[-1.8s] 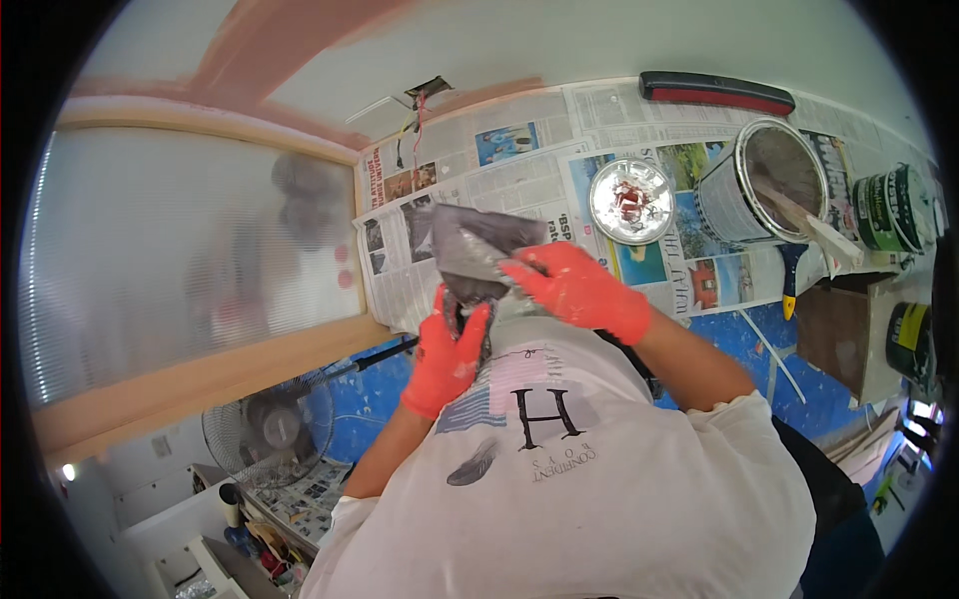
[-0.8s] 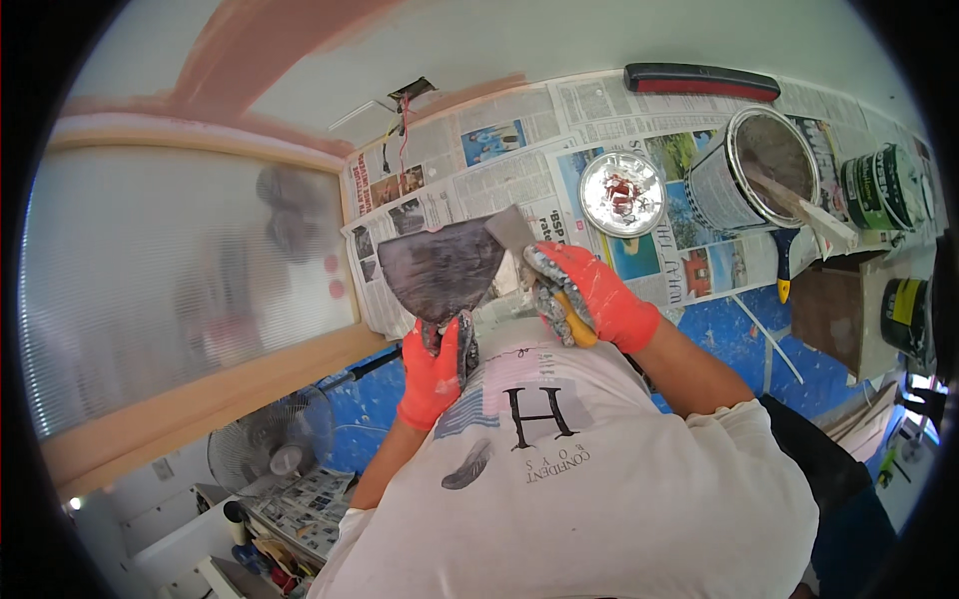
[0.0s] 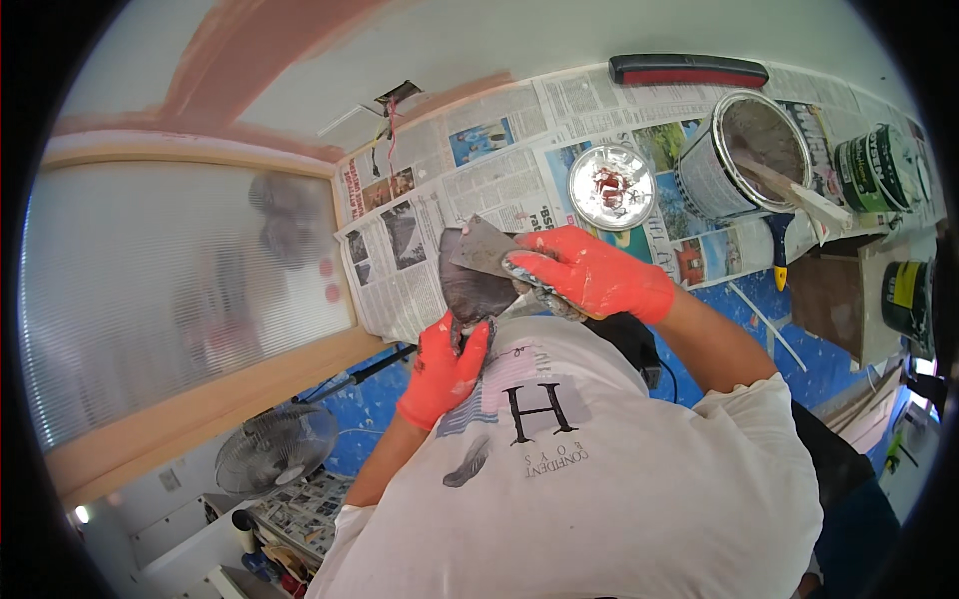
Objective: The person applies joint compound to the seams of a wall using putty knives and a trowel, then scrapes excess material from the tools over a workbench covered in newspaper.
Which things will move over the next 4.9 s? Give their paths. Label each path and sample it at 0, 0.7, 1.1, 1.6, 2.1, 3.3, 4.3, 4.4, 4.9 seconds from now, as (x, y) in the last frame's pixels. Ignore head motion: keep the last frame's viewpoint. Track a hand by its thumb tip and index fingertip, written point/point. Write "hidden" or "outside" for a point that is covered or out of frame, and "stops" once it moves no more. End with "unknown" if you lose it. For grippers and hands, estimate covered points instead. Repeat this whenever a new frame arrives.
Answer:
wide metal putty knife: (474, 285) (388, 306) (387, 313) (405, 298) (365, 268) (400, 288) (420, 321) (404, 335) (448, 388)
small yellow-handled putty knife: (509, 261) (452, 244) (408, 272) (437, 247) (484, 209) hidden (555, 251) stops
dark rectangular scraper blade: hidden (465, 280) (465, 280) (465, 280) (465, 280) (465, 280) (388, 361) (374, 395) (469, 359)
left hand: (475, 342)/(466, 317) (396, 326)/(431, 346) (402, 329)/(435, 359) (414, 319)/(442, 343) (362, 295)/(393, 307) (409, 332)/(405, 306) (443, 325)/(437, 316) (441, 341)/(421, 339) (450, 402)/(467, 408)
right hand: (540, 299)/(508, 262) (455, 239)/(472, 249) (421, 273)/(444, 266) (432, 255)/(461, 258) (496, 233)/(476, 198) (490, 279)/(481, 230) (398, 385)/(378, 365) (395, 416)/(368, 400) (482, 383)/(475, 363)

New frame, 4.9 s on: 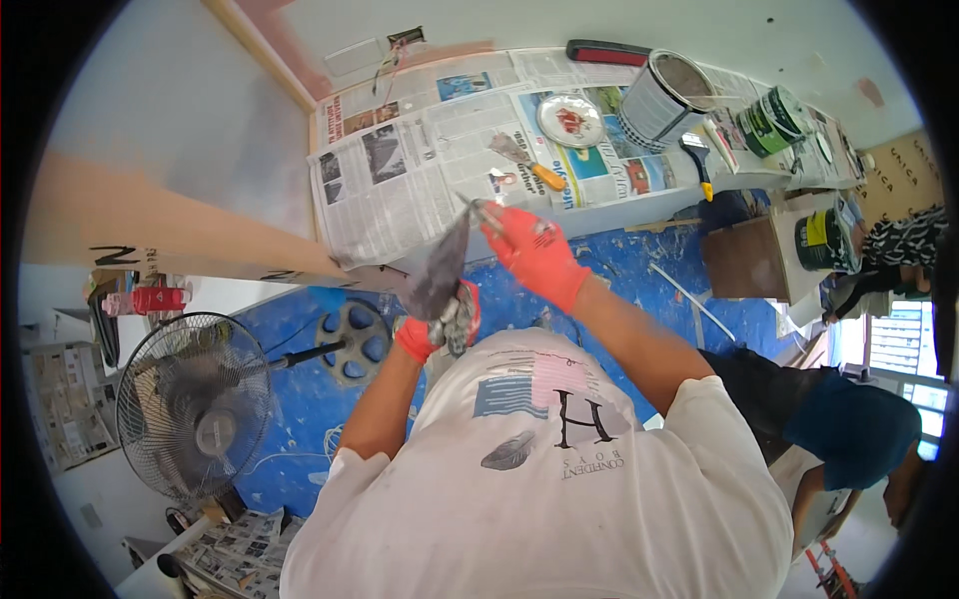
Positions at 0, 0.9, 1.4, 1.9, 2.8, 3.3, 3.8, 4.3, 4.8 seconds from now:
wide metal putty knife: (442, 270) (505, 235) (522, 238) (514, 251) (704, 316) (728, 343) (728, 287) (728, 306) (731, 325)
dark rectangular scraper blade: (479, 213) (568, 256) (579, 264) (586, 244) (701, 276) (735, 316) (721, 330) (725, 337) (725, 308)
left hand: (444, 284)/(460, 298) (532, 290)/(528, 271) (540, 299)/(537, 284) (534, 312)/(522, 297) (666, 332)/(693, 325) (698, 345)/(722, 344) (692, 297)/(712, 283) (697, 320)/(719, 307) (699, 336)/(725, 326)
right hand: (490, 242)/(486, 215) (576, 304)/(557, 266) (581, 314)/(562, 282) (589, 292)/(568, 264) (677, 286)/(665, 273) (721, 318)/(714, 307) (722, 329)/(713, 320) (719, 331)/(712, 320) (714, 330)/(704, 322)

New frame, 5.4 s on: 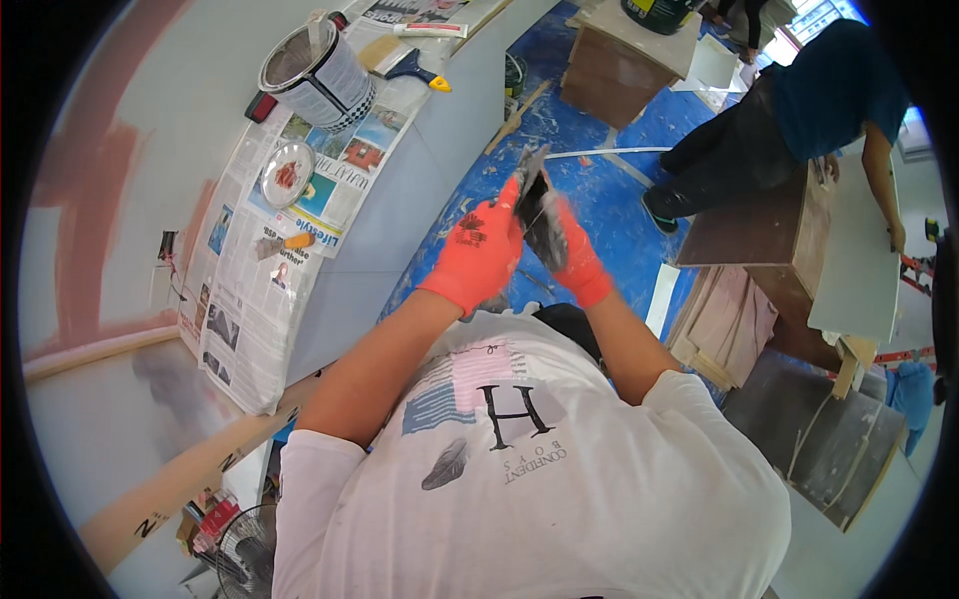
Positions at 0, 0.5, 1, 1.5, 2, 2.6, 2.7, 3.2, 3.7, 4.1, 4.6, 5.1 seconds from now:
wide metal putty knife: (529, 169) (537, 181) (537, 174) (559, 164) (553, 175) (540, 153) (505, 122) (517, 138) (476, 154) (467, 157) (521, 170) (522, 133)
dark rectangular scraper blade: (536, 214) (534, 147) (527, 145) (555, 146) (544, 153) (559, 149) (539, 162) (557, 157) (512, 199) (511, 198) (548, 190) (553, 173)
left hand: (511, 226)/(508, 185) (501, 232)/(530, 192) (509, 228)/(531, 184) (532, 210)/(542, 168) (529, 219)/(540, 180) (507, 200)/(519, 158) (485, 184)/(492, 140) (481, 191)/(492, 147) (490, 189)/(465, 164) (485, 193)/(450, 166) (500, 220)/(496, 180) (499, 197)/(497, 151)
right hand: (542, 193)/(530, 166) (541, 187)/(530, 157) (537, 171)/(525, 141) (570, 171)/(565, 142) (554, 180)/(554, 148) (556, 177)/(552, 148) (541, 194)/(538, 165) (565, 191)/(560, 169) (543, 176)/(504, 162) (591, 155)/(499, 160) (547, 183)/(536, 131) (553, 165)/(529, 120)

